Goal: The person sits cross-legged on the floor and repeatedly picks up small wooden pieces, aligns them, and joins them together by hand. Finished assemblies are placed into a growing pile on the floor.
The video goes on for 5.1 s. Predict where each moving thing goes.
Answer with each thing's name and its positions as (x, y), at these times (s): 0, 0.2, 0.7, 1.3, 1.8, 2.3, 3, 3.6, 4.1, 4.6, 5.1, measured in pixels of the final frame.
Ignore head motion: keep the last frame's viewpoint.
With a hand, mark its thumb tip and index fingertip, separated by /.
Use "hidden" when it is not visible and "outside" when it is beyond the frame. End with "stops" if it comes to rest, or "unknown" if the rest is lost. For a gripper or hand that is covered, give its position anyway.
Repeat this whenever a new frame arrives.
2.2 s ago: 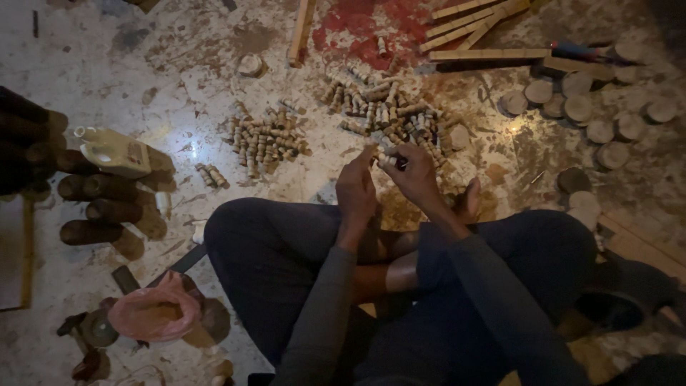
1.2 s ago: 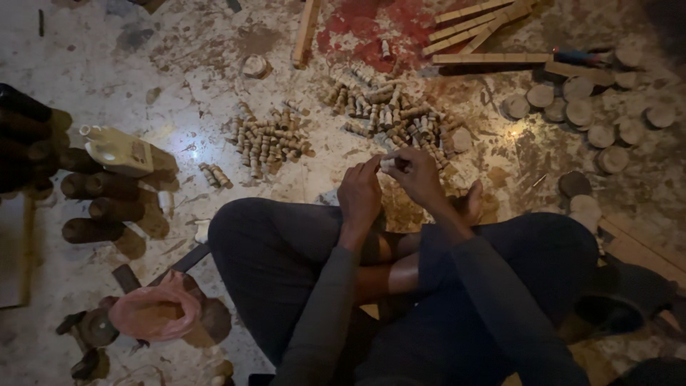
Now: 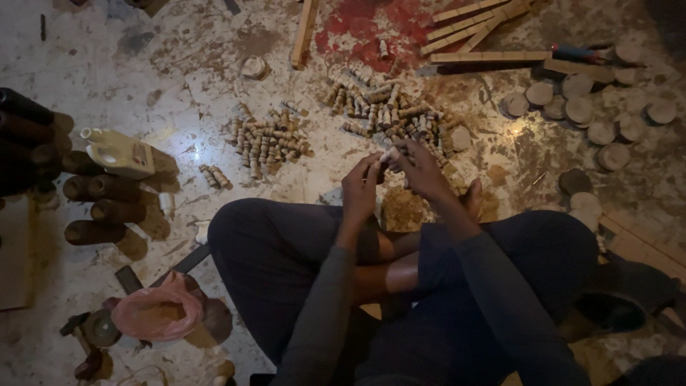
small turned wooden piece: (389, 158) (387, 157) (387, 160) (390, 161) (385, 163) (399, 169) (357, 155) hidden hidden hidden hidden
small turned wooden piece: hidden hidden hidden hidden hidden hidden hidden (419, 171) (415, 171) (415, 174) (404, 171)
small brown sandpaper scrap: hidden hidden hidden hidden hidden (385, 172) (381, 164) hidden hidden hidden (350, 153)
left hand: (377, 163)/(381, 155) (376, 163)/(379, 154) (375, 163)/(379, 155) (375, 164)/(378, 159) (371, 163)/(376, 158) (389, 168)/(387, 165) (387, 165)/(384, 150) (367, 137)/(368, 128) (344, 139)/(348, 136) (273, 117)/(277, 113) (353, 152)/(355, 146)
right hand: (394, 153)/(392, 149) (396, 150)/(394, 157) (394, 154)/(394, 155) (391, 159)/(389, 158) (381, 164)/(388, 158) (405, 175)/(404, 148) (416, 172)/(425, 158) (407, 174)/(419, 163) (405, 176)/(417, 162) (416, 155)/(417, 148) (403, 167)/(401, 153)

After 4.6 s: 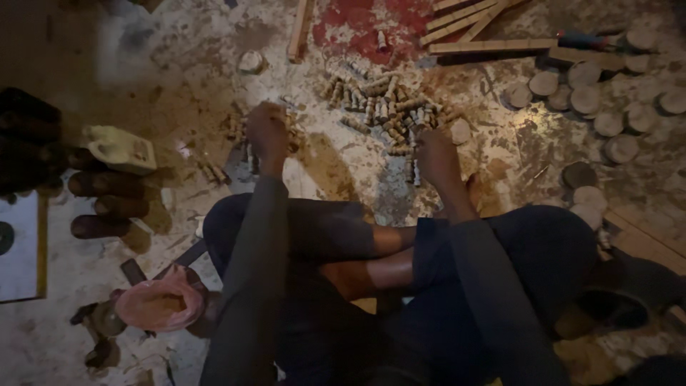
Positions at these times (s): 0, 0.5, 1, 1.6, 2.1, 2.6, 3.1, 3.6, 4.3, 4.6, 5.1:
small turned wooden piece: (417, 167) (405, 165) (391, 162) (390, 157) (392, 152) (389, 156) (382, 152) stops
small brown sandpaper scrap: hidden (350, 147) (375, 152) (380, 157) hidden hidden hidden hidden hidden hidden (371, 146)
left hand: (273, 111)/(277, 108) (353, 146)/(354, 140) (372, 154)/(380, 144) (373, 156)/(384, 147) (380, 149)/(388, 144) (381, 154)/(382, 153) (371, 143)/(374, 144) (372, 142)/(374, 144) (368, 140)/(371, 143) (368, 139)/(374, 142) (358, 140)/(375, 136)
right hand: (418, 148)/(419, 141) (404, 160)/(403, 146) (393, 169)/(392, 159) (391, 162)/(399, 151) (395, 155)/(396, 145) (390, 152)/(389, 160) (385, 161)/(391, 154) (388, 163)/(394, 157) (385, 159)/(392, 150) stops

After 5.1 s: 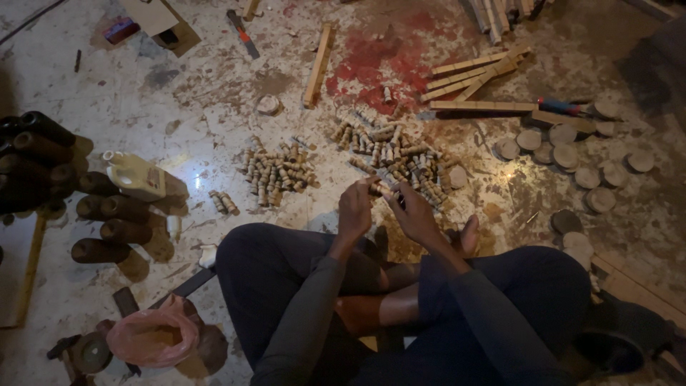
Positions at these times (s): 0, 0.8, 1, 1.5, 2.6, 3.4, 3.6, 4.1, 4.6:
left hand: (362, 180)/(376, 178) (381, 185)/(380, 178) (383, 184)/(382, 178) (384, 184)/(389, 183) (380, 181)/(387, 183) (374, 180)/(380, 179) stops
right hand: (386, 197)/(393, 193) (390, 193)/(394, 186) (392, 192)/(394, 188) (399, 190)/(398, 204) (394, 188)/(398, 200) (389, 195)/(393, 190) stops

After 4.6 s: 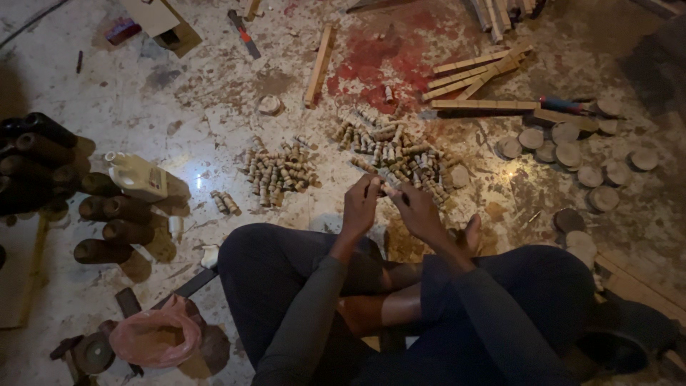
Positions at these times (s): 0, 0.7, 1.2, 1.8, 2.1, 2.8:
left hand: (376, 178)/(382, 178) (376, 180)/(382, 181) (381, 183)/(384, 182) (357, 174)/(359, 160) (367, 180)/(371, 170) (378, 192)/(385, 174)
right hand: (390, 191)/(397, 197) (390, 196)/(397, 186) (390, 194)/(382, 203) (394, 189)/(391, 174) (390, 195)/(394, 193) (391, 192)/(380, 200)

